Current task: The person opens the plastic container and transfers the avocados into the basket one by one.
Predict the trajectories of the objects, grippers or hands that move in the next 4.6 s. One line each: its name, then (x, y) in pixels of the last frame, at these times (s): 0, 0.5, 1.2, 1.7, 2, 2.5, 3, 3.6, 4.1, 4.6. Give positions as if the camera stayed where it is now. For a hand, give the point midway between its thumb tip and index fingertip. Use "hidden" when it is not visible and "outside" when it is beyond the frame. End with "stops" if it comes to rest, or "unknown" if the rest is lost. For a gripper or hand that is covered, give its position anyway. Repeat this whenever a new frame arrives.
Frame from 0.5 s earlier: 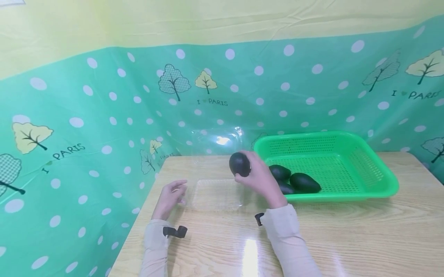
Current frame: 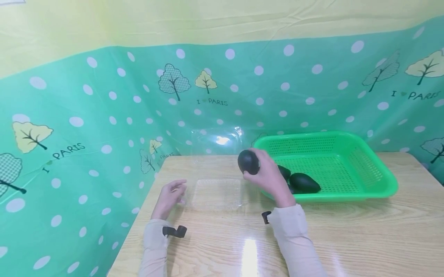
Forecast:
dark avocado: (248, 162) (258, 160) (266, 160) (274, 158) (280, 158) (287, 159) (291, 160) (297, 161) (301, 162) (302, 164)
right hand: (244, 161) (254, 159) (262, 160) (271, 158) (277, 158) (285, 160) (290, 160) (296, 161) (300, 162) (301, 165)

